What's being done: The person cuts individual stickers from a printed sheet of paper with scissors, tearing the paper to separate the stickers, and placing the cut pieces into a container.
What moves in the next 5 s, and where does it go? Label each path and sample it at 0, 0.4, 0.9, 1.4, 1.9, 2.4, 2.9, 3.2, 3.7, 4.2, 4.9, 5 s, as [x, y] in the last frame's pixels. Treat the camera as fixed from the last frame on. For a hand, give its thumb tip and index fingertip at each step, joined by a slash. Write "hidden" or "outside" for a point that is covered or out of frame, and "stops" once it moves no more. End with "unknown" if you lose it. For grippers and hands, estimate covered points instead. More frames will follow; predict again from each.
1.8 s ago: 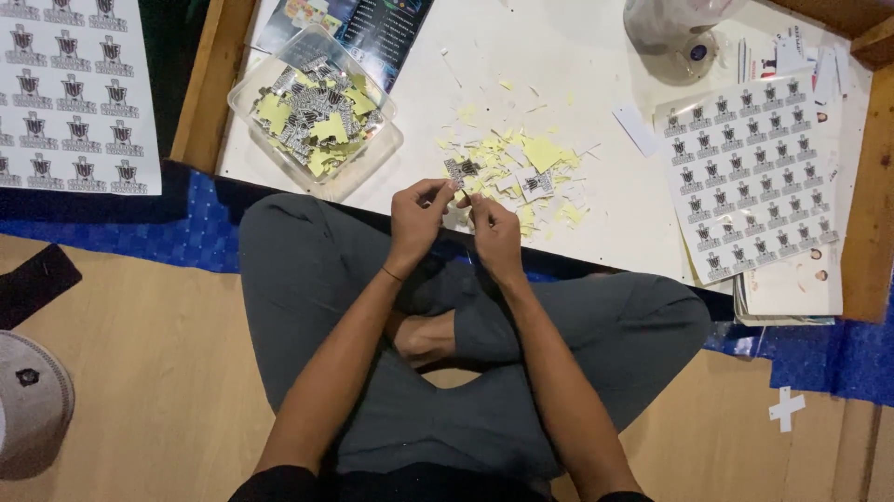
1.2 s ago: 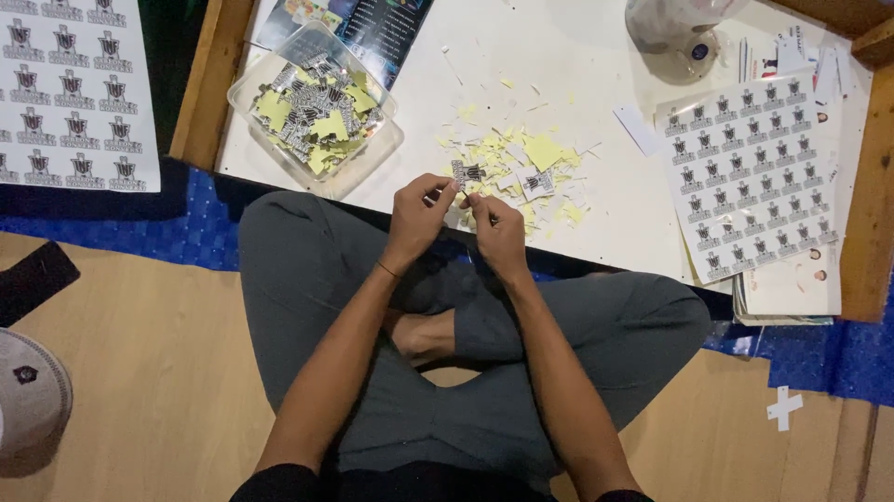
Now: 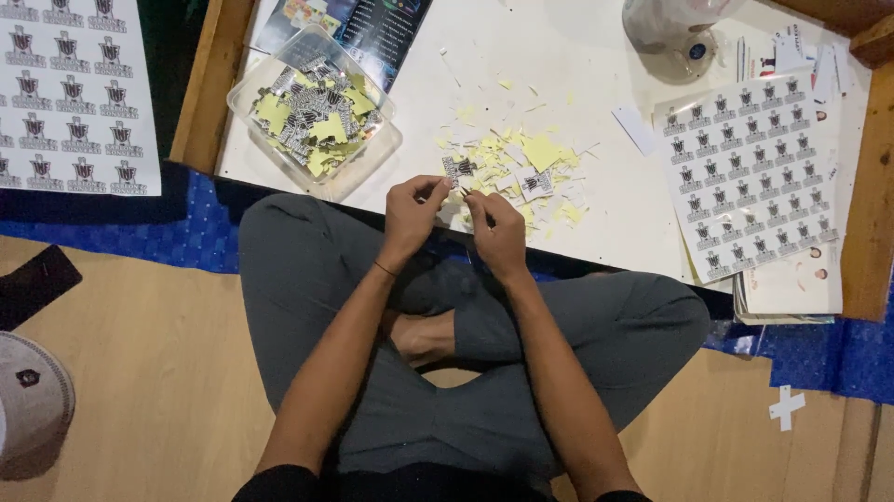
trimmed black-and-white logo sticker: [460, 169] [464, 173] [463, 172] [462, 173] [461, 171] [461, 172] [458, 168] [474, 180] [457, 186] [449, 198] [447, 179] [446, 177]
small black scissors: [467, 195] [466, 195] [464, 194] [466, 194] [464, 195] [464, 194] [458, 200] [508, 199] [479, 206] [476, 203] stops
left hand: [446, 183]/[445, 185] [450, 185]/[450, 188] [449, 185]/[452, 191] [450, 186]/[453, 194] [450, 186]/[453, 190] [450, 185]/[453, 187] [446, 185]/[451, 186] [462, 193]/[459, 192] [441, 177]/[449, 183] [452, 178]/[450, 188] stops
right hand: [471, 194]/[464, 196] [463, 197]/[470, 192] [459, 198]/[470, 192] [463, 196]/[473, 190] [460, 199]/[471, 193] [460, 198]/[470, 191] [454, 202]/[464, 196] [493, 183]/[492, 179] [457, 203]/[460, 207] [459, 202]/[459, 207] [483, 186]/[462, 201] [478, 189]/[459, 200]

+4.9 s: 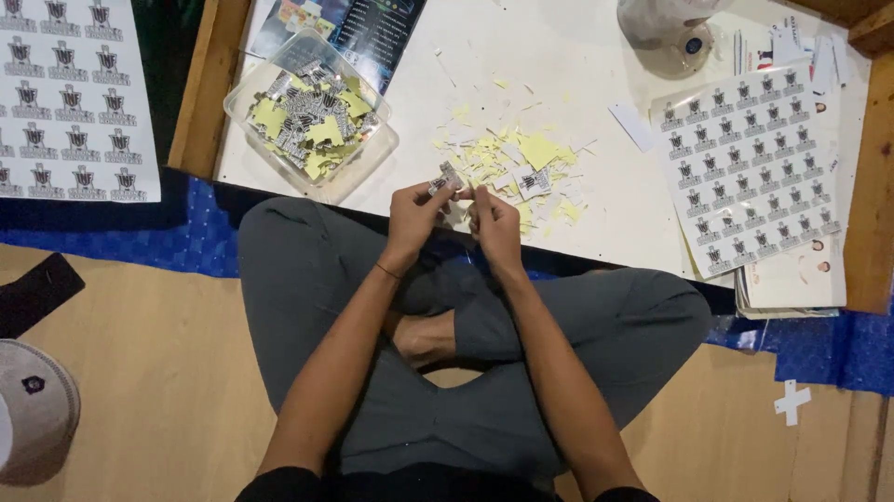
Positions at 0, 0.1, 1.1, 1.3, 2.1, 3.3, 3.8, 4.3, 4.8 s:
right hand: [481, 186]/[461, 201] [476, 189]/[457, 200] [468, 186]/[460, 221] [469, 189]/[461, 222] [468, 194]/[461, 213] [468, 195]/[463, 211] [468, 192]/[461, 209] [468, 194]/[460, 211] [471, 188]/[473, 189]

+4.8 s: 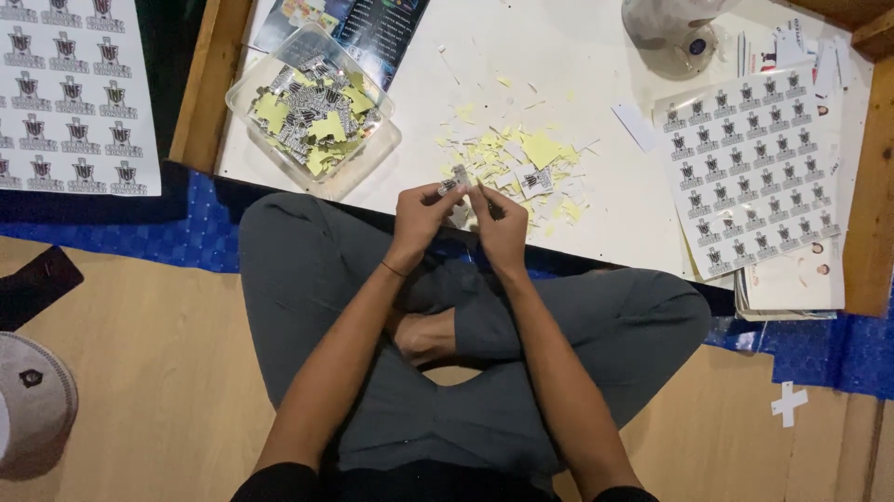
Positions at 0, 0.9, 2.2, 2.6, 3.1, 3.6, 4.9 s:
small black scissors: [487, 199] [493, 191] [464, 197] stops
left hand: [461, 190]/[458, 200] [458, 185]/[460, 187] stops
right hand: [474, 188]/[475, 189] [503, 180]/[478, 178] [468, 194]/[454, 213] [466, 193]/[451, 215] [467, 194]/[453, 211] [468, 193]/[455, 210] [466, 193]/[456, 225]

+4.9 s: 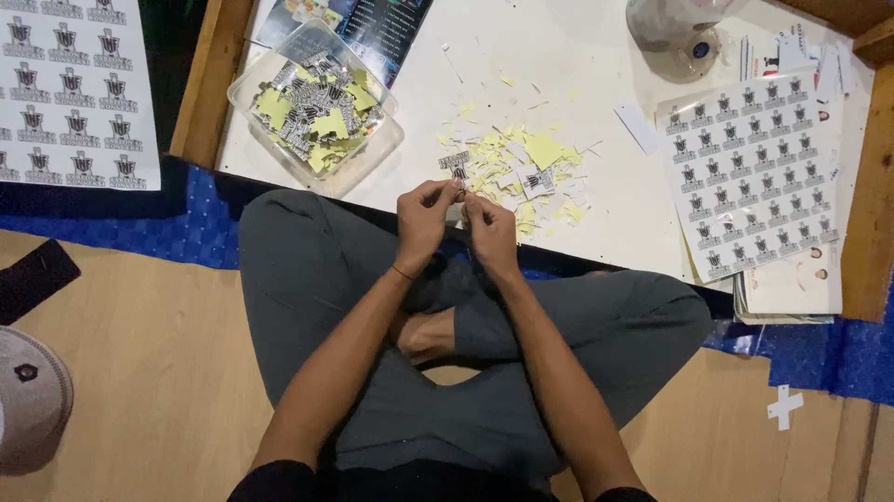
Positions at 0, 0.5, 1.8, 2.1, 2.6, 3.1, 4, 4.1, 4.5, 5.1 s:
trimmed black-and-white logo sticker: [455, 165] [453, 166] [463, 181] [462, 179] hidden hidden hidden hidden hidden hidden
small black scissors: [467, 195] [466, 196] [486, 205] [486, 205] [522, 212] [607, 199] [543, 175] [543, 178] [559, 173] [524, 187]
square yellow-backed logo sticker: [539, 180] [539, 180] [539, 180] [539, 180] [539, 180] [539, 180] [541, 177] [541, 178] [553, 183] [473, 169]
left hand: [459, 182]/[461, 184] [458, 182]/[460, 184] [447, 176]/[451, 177] [447, 175]/[446, 172] [382, 109]/[381, 95] [374, 116]/[379, 112] [469, 172]/[479, 173] [469, 170]/[477, 167] [467, 170]/[471, 154] [449, 166]/[481, 147]
right hand: [469, 191]/[458, 223] [465, 192]/[458, 225] [465, 193]/[468, 192] [465, 193]/[466, 195] [508, 197]/[498, 203] [591, 183]/[584, 185] [532, 189]/[547, 176] [535, 190]/[544, 180] [547, 190]/[555, 184] [474, 188]/[475, 160]

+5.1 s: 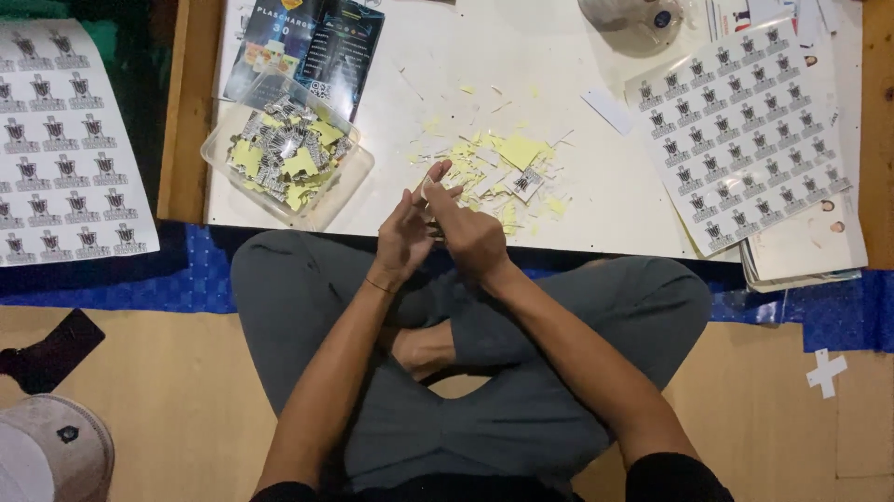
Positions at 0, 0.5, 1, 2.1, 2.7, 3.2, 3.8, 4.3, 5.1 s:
small black scissors: [491, 196] [452, 216] [461, 211] [456, 212] [469, 194] [498, 183] [460, 207] [472, 195] [477, 193]
square yellow-backed logo sticker: [427, 187] [448, 188] [455, 184] [451, 187] [464, 176] [476, 172] [447, 185] [439, 186] [425, 175]
left hand: [404, 188]/[441, 163] [416, 196]/[451, 165] [418, 199]/[452, 173] [410, 192]/[450, 170] [409, 190]/[455, 170] [435, 192]/[420, 164] [432, 186]/[432, 178] [430, 186]/[423, 161] [421, 183]/[408, 176]
right hand: [432, 205]/[425, 179] [448, 194]/[454, 173] [461, 189]/[463, 172] [450, 190]/[455, 182] [463, 179]/[465, 174] [475, 171]/[477, 178] [462, 192]/[436, 175] [449, 188]/[451, 178] [453, 199]/[444, 174]

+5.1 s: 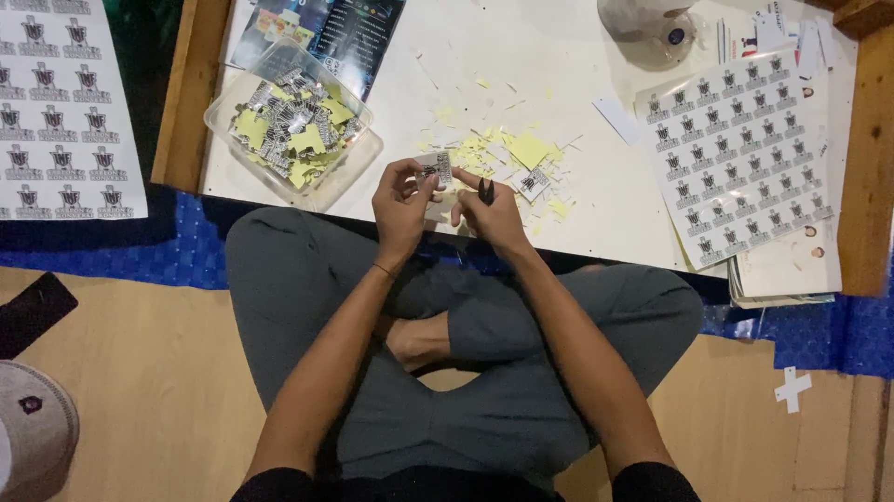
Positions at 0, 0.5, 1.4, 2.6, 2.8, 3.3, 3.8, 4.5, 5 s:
small black scissors: [486, 191] [488, 185] [460, 189] stops
left hand: [432, 177]/[419, 169] [439, 187]/[440, 179] [446, 185]/[440, 163] [446, 186]/[436, 162] [445, 187]/[435, 162] [448, 189]/[438, 166] stops
right hand: [462, 196]/[454, 170] [467, 193]/[462, 168] [462, 198]/[446, 211] [464, 194]/[449, 187] stops

